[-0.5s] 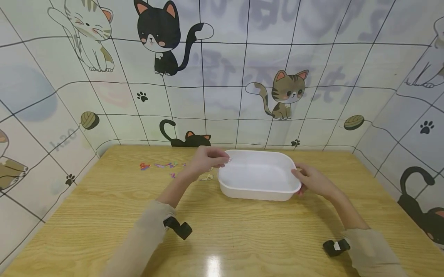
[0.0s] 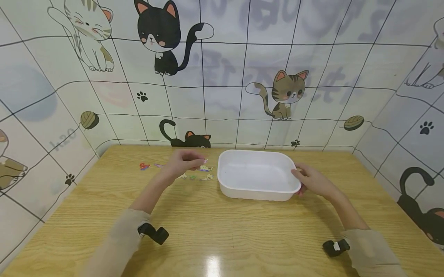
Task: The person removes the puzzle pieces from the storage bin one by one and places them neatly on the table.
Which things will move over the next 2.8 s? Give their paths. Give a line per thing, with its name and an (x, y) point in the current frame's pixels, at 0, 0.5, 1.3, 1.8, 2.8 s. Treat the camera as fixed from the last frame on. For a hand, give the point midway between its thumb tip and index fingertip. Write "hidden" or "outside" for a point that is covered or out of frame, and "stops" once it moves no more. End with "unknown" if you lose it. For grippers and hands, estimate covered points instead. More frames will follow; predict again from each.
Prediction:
small pink and white puzzle piece: (206, 161) (183, 166) (166, 174) stops
left hand: (207, 161) (183, 167) (166, 173) stops

